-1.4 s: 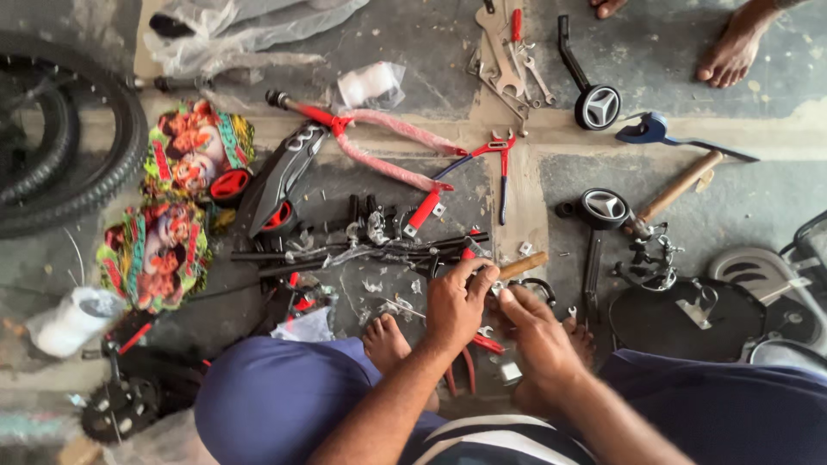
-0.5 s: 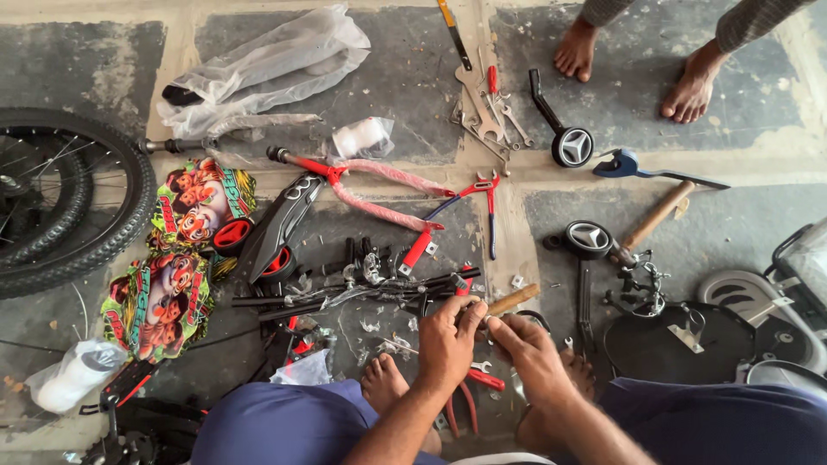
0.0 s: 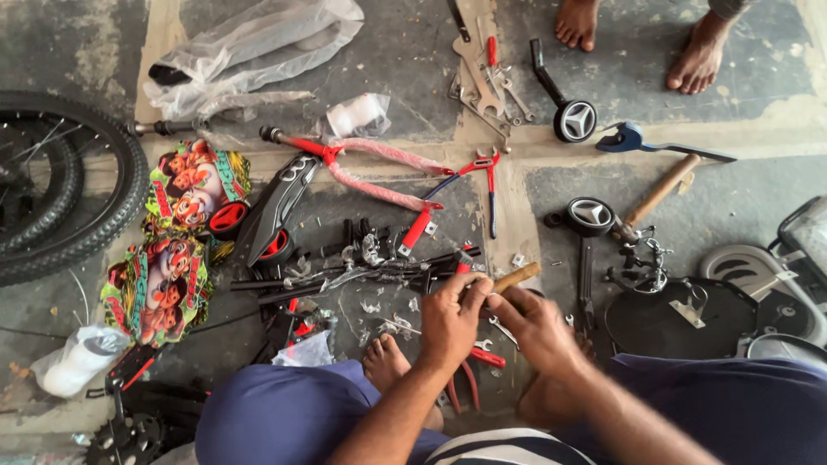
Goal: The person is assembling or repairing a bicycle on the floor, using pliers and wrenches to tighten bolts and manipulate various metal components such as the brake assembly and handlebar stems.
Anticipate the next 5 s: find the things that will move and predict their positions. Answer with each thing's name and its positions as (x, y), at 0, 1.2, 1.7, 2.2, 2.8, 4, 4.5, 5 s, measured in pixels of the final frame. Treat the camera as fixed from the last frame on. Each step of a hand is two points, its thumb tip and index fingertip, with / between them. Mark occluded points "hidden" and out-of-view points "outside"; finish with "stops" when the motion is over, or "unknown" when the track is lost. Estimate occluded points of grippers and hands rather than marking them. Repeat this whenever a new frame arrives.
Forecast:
black caliper brake: (491, 300) (492, 305) (500, 307) (496, 310) (483, 270) (474, 287) (447, 296) (386, 296)
left hand: (487, 282)/(483, 279) (486, 281)/(488, 280) (500, 293)/(496, 287) (491, 288)/(490, 287) (476, 287)/(451, 239) (450, 273)/(415, 245) (412, 264)/(425, 265) (365, 264)/(365, 283)
right hand: (497, 300)/(490, 302) (502, 318)/(518, 319) (517, 320)/(519, 314) (496, 313)/(499, 323) (518, 264)/(511, 278) (513, 258)/(499, 253) (489, 270)/(476, 269) (456, 375)/(461, 371)

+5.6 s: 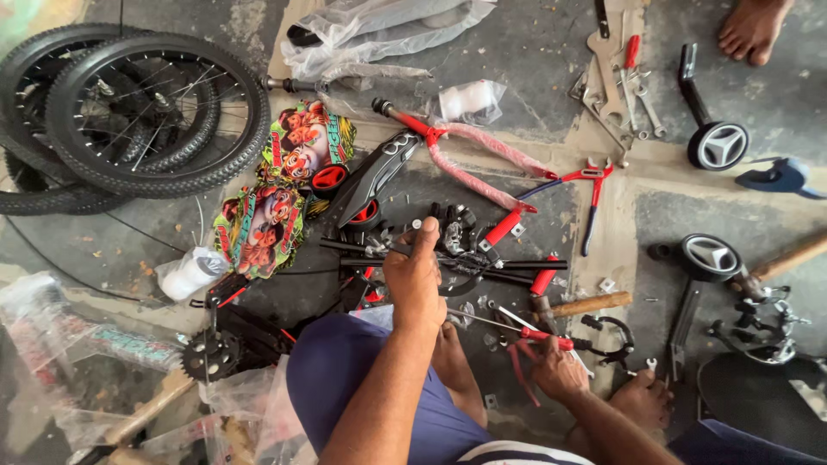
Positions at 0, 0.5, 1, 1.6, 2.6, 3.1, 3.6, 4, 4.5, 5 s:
black caliper brake: (446, 265) (443, 247) (452, 248) (469, 251) (403, 308) (354, 324) (371, 311) (375, 311) (379, 308) (402, 301)
pink-handled pliers: (521, 362) (520, 354) (511, 348) (528, 353) (510, 373) (451, 383) (464, 385) (470, 380) (478, 374) (514, 370)
left hand: (430, 223)/(427, 247) (442, 222)/(442, 228) (446, 221)/(451, 236) (469, 225)/(468, 251) (393, 294)/(354, 268) (406, 368)/(328, 299) (420, 354)/(360, 288) (423, 351)/(363, 288) (428, 343)/(364, 282) (426, 307)/(381, 264)
right hand: (534, 370)/(521, 347) (535, 397)/(535, 386) (534, 372)/(518, 359) (543, 378)/(531, 350) (530, 443)/(510, 396) (512, 428)/(491, 395) (496, 428)/(485, 388) (504, 420)/(497, 397) (504, 409)/(492, 354) (541, 411)/(533, 354)

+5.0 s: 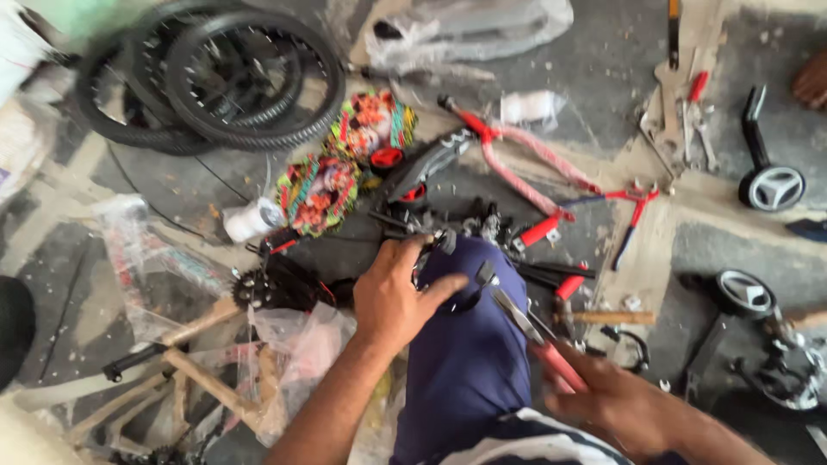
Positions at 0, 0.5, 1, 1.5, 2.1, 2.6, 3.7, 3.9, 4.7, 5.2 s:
black caliper brake: (442, 269) (560, 239) (582, 273) (779, 349) hidden hidden hidden hidden hidden hidden
black caliper brake: (623, 346) (623, 346) (623, 346) (623, 346) (609, 350) (656, 266) (640, 270) (644, 275) (639, 266) (585, 217)
pink-handled pliers: (539, 346) (542, 371) (564, 390) stops
left hand: (464, 277)/(428, 234) (535, 212)/(543, 213) (566, 264)/(571, 251) (580, 280)/(568, 249) (496, 197)/(492, 184) (615, 253)/(595, 212) (633, 286)/(633, 264) (636, 290)/(636, 265) (632, 279)/(637, 262) (588, 230)/(578, 218)
right hand: (557, 398)/(555, 348) (534, 368)/(542, 360) (604, 300)/(590, 316) (770, 337)/(753, 342) (616, 356)/(633, 347) (663, 290)/(660, 281) (632, 297)/(636, 282) (636, 298)/(647, 277) (643, 296)/(658, 272) (574, 349)/(578, 340)

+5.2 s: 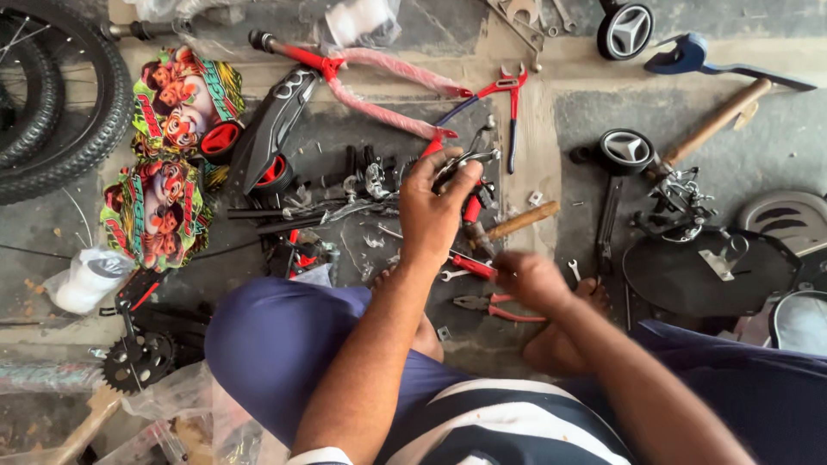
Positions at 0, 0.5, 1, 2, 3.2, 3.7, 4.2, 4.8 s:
black caliper brake: (468, 161) (492, 168) (485, 157) (495, 171) (502, 178) (496, 172) (500, 177) (495, 182)
long red-handled screwdriver: (457, 260) (466, 279) (623, 281) (584, 315) (578, 327) (579, 325) (581, 333) (584, 334)
left hand: (475, 170)/(463, 156) (496, 189)/(480, 172) (498, 173)/(471, 161) (503, 185)/(475, 172) (505, 188)/(482, 174) (505, 189)/(483, 175) (508, 192)/(487, 179) (509, 197)/(489, 183)
right hand: (494, 276)/(496, 265) (487, 305)/(480, 279) (632, 324)/(640, 293) (609, 361)/(606, 346) (618, 365)/(604, 347) (600, 377)/(597, 351) (616, 376)/(611, 351) (618, 387)/(615, 359)

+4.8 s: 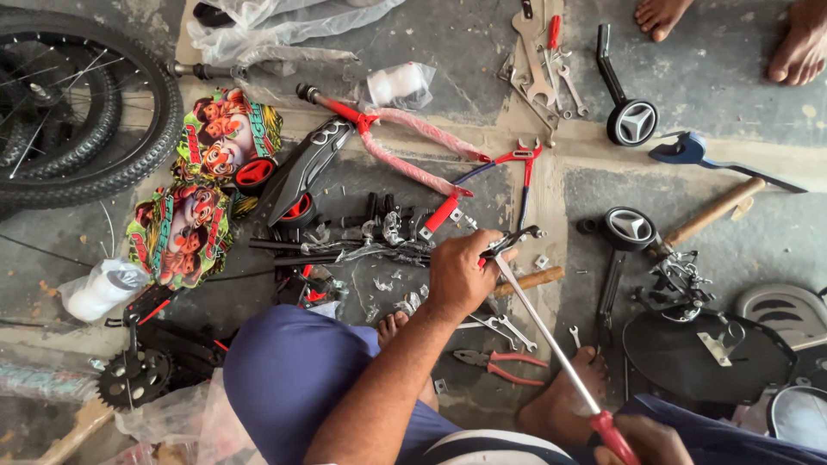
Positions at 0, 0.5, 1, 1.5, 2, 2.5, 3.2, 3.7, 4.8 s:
black caliper brake: (510, 242) (512, 241) (514, 241) (505, 241) (506, 246) (564, 265) (542, 257) (515, 239) (529, 232)
pink-handled pliers: (498, 363) (498, 363) (498, 363) (498, 363) (498, 363) (498, 363) (498, 363) (509, 361) (566, 321)
long red-handled screwdriver: (584, 393) (583, 396) (579, 396) (590, 393) (524, 345) (475, 326) stops
left hand: (517, 253)/(499, 238) (517, 253)/(502, 239) (519, 253)/(501, 239) (507, 247)/(492, 233) (475, 216)/(508, 223) (484, 212)/(496, 216) (525, 237)/(527, 254) (497, 222)/(499, 243) (517, 218)/(510, 246)
right hand: (618, 452)/(615, 422) (612, 447)/(603, 431) (614, 450)/(616, 426) (617, 444)/(631, 421) (531, 345)/(540, 318) (576, 295)/(575, 287) (558, 287)/(562, 257) (494, 364)/(505, 357) (559, 364)/(549, 342)

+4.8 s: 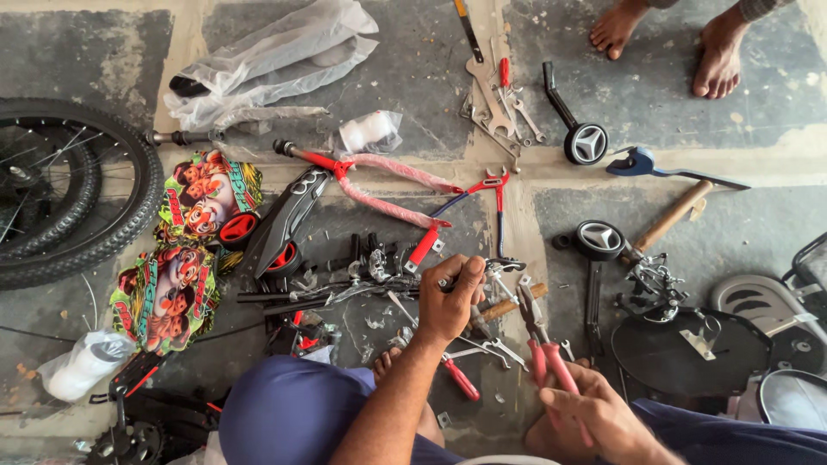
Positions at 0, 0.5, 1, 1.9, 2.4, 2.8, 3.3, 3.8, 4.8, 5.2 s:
black caliper brake: (491, 271) (496, 279) (503, 286) (504, 294) (502, 299) (492, 305) (498, 307) (505, 292) (521, 280) (533, 275)
pink-handled pliers: (543, 351) (545, 341) (545, 351) (541, 363) (538, 374) (545, 390) (529, 415) (532, 345) (526, 365) (526, 365)
left hand: (478, 260)/(477, 286) (483, 264)/(477, 292) (491, 272)/(486, 295) (491, 276)/(484, 307) (487, 272)/(478, 302) (484, 270)/(467, 297) (478, 273)/(478, 287) (487, 263)/(478, 289) (506, 281)/(503, 281) (521, 285)/(516, 275)
right hand: (544, 396)/(532, 374) (570, 378)/(536, 350) (576, 382)/(544, 354) (548, 443)/(510, 408) (566, 461)/(512, 426) outside/(537, 445) (564, 446)/(542, 434) (525, 366)/(534, 373) (535, 294)/(529, 286) (536, 289)/(527, 281)

